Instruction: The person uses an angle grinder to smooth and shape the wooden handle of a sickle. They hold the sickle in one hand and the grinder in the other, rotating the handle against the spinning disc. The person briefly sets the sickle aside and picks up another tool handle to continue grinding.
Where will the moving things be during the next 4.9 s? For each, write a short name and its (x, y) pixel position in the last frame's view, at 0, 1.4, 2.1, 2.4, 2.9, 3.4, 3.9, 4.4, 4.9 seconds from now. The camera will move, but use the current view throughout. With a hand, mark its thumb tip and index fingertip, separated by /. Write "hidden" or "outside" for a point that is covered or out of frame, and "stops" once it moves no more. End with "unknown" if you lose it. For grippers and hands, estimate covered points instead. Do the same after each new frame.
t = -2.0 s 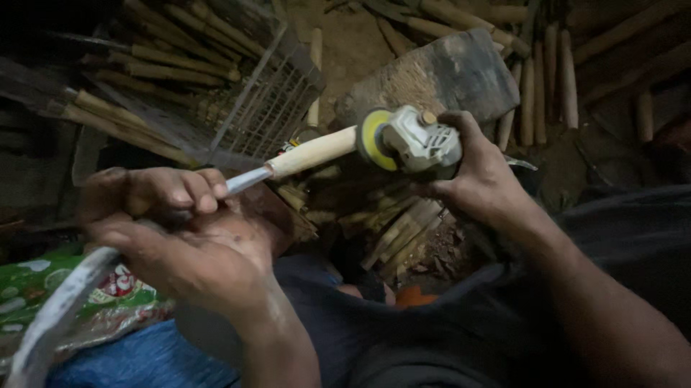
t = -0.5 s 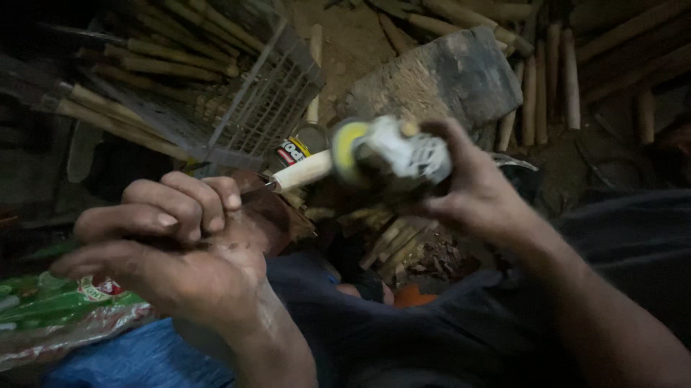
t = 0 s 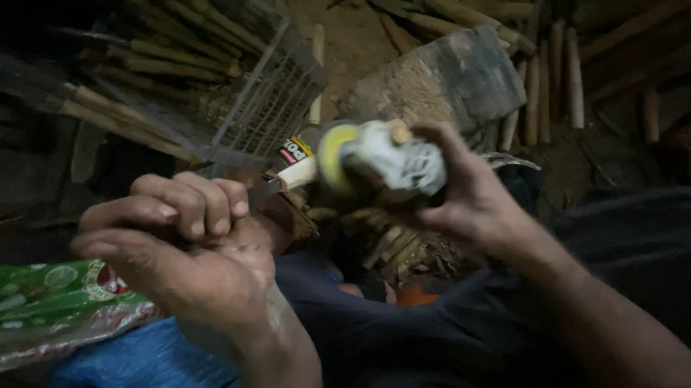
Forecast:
angle grinder with yellow disc: (391, 164) (408, 151) (377, 172) (418, 144) (418, 143) (425, 142) (432, 139) stops
sickle with pale wooden handle: (259, 192) (237, 191) (247, 196) (240, 187) (241, 182) (241, 178) (245, 175) (242, 169) (248, 170)
left hand: (86, 252)/(170, 222) (57, 258)/(159, 227) (62, 265)/(165, 239) (62, 259)/(157, 232) (74, 252)/(151, 225) (93, 243)/(145, 218) (103, 238)/(144, 214) (111, 218)/(134, 192) (121, 211)/(145, 200)
right hand: (397, 221)/(404, 135) (405, 206)/(420, 124) (389, 225)/(394, 137) (417, 197)/(436, 119) (411, 196)/(436, 117) (417, 194)/(443, 114) (417, 186)/(448, 109) (415, 183)/(449, 107) (422, 185)/(457, 114)

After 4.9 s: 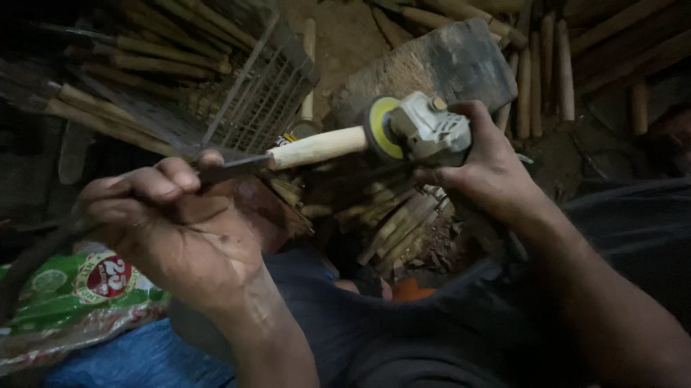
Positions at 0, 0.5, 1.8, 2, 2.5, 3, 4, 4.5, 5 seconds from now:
angle grinder with yellow disc: (428, 133) (412, 140) (403, 134) (390, 135) (392, 134) (386, 133) (592, 75) (594, 74) (687, 61)
sickle with pale wooden handle: (240, 166) (247, 171) (241, 162) (244, 162) (248, 165) (249, 163) outside (282, 21) (283, 54)
left hand: (109, 210)/(134, 198) (129, 228)/(150, 206) (153, 197)/(146, 185) (163, 198)/(146, 184) (177, 200)/(159, 186) (164, 185)/(157, 174) (340, 58)/(322, 27) (321, 118)/(319, 78) (294, 127)/(326, 106)
right hand: (417, 180)/(450, 107) (410, 196)/(425, 115) (402, 197)/(420, 107) (399, 195)/(407, 109) (393, 199)/(410, 107) (390, 196)/(399, 110) (545, 111)/(613, 19) (564, 119)/(614, 20) (614, 112)/(636, 41)

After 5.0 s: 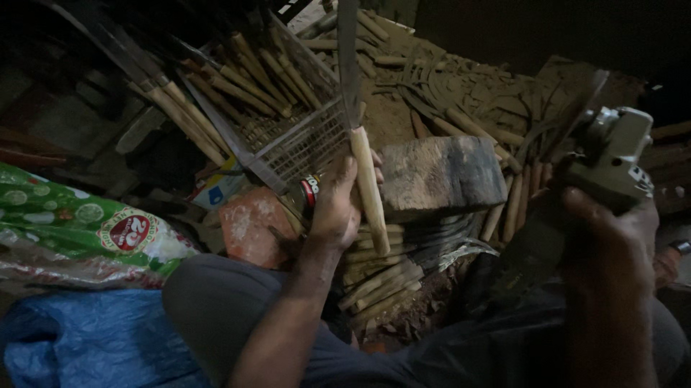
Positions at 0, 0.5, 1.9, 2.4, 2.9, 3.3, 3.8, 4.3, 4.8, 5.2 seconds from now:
angle grinder with yellow disc: (599, 178) (584, 182) (561, 157) (568, 162) (549, 177) (534, 165) (540, 169) (519, 188) (514, 184) (525, 199)
sickle with pale wooden handle: (352, 111) (353, 130) (411, 263) (339, 193) hidden hidden hidden hidden hidden hidden
sickle with tan wooden handle: hidden hidden hidden hidden hidden (259, 40) (268, 32) (282, 34) (297, 49) (349, 111)
left hand: (347, 155)/(372, 151) (361, 183)/(355, 146) (399, 261)/(399, 248) (345, 281)/(373, 274) unknown
right hand: (556, 193)/(576, 164) (547, 198)/(565, 170) (541, 199)/(564, 177) (527, 204)/(553, 185) (507, 198)/(534, 180) (484, 160)/(512, 142) (486, 168)/(516, 149) (495, 191)/(532, 162) (492, 206)/(535, 173) (497, 229)/(542, 188)

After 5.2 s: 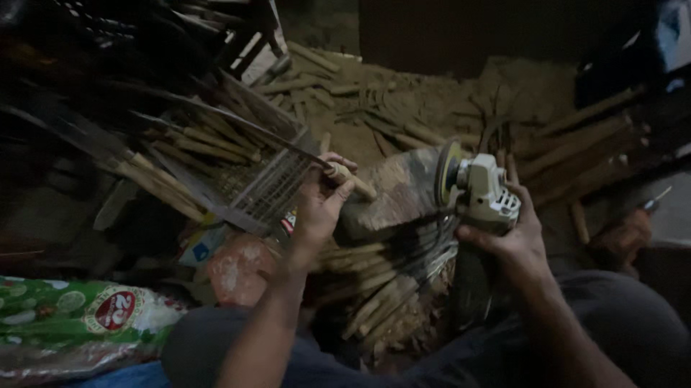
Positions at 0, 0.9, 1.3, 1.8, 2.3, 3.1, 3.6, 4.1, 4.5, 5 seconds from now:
angle grinder with yellow disc: (483, 199) (445, 212) (409, 218) (387, 224) (385, 225) (383, 223) (389, 216) (381, 220) (382, 220) (386, 215)
sickle with tan wooden handle: (302, 153) (260, 190) (262, 203) (277, 213) (282, 212) (287, 212) (279, 212) (283, 215) (286, 212) (283, 206)
left hand: (351, 179)/(346, 163) (234, 172)/(236, 139) (169, 196)/(198, 157) (162, 225)/(226, 191) (178, 224)/(230, 193) (163, 224)/(232, 197) (157, 211)/(210, 186) (168, 230)/(228, 209) (170, 226)/(226, 209) (179, 212)/(225, 195)
right hand: (463, 233)/(496, 185) (426, 248)/(456, 195) (398, 259)/(423, 208) (380, 266)/(402, 208) (379, 263)/(399, 208) (375, 261)/(395, 208) (378, 255)/(403, 205) (375, 261)/(392, 206) (376, 264)/(392, 209) (380, 259)/(400, 205)

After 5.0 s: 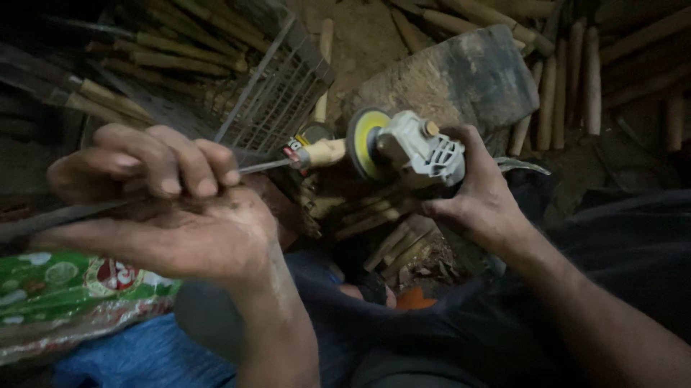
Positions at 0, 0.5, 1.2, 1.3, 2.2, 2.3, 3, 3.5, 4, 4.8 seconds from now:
angle grinder with yellow disc: (416, 151) (404, 162) (415, 153) (415, 153) (423, 159) (421, 152) (432, 151) (424, 156) (425, 156) (413, 159)
sickle with tan wooden handle: (259, 168) (260, 178) (268, 179) (270, 176) (281, 178) (277, 174) (265, 166) (280, 171) (265, 166) (271, 176)
left hand: (48, 238)/(148, 176) (100, 212)/(165, 205) (120, 222)/(171, 210) (117, 221)/(167, 206) (86, 236)/(186, 210) (80, 240)/(186, 208) (55, 215)/(164, 190) (72, 231)/(193, 204) (65, 204)/(159, 189) (71, 214)/(169, 202)
right hand: (407, 214)/(435, 135) (401, 222)/(422, 137) (405, 216)/(432, 129) (406, 216)/(433, 131) (412, 219)/(441, 133) (413, 220)/(442, 132) (415, 211)/(452, 128) (409, 216)/(439, 132) (414, 217)/(446, 134) (405, 220)/(433, 133)

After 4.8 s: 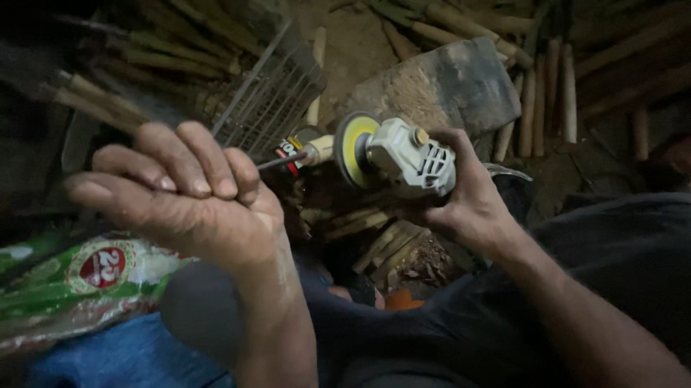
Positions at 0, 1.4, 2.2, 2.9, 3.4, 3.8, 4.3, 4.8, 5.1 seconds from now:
angle grinder with yellow disc: (405, 157) (413, 154) (407, 165) (403, 164) (400, 158) (398, 167) (410, 156) (393, 166) (394, 164)
sickle with tan wooden handle: (272, 164) (271, 164) (278, 176) (263, 180) (262, 180) (266, 179) (263, 174) (269, 172) (269, 180)
left hand: (77, 190)/(171, 186) (70, 161)/(172, 175) (108, 166)/(171, 168) (71, 226)/(135, 165) (57, 238)/(121, 156) (58, 232)/(161, 153) (109, 182)/(134, 143) (117, 181)/(152, 159) (112, 176)/(135, 157)

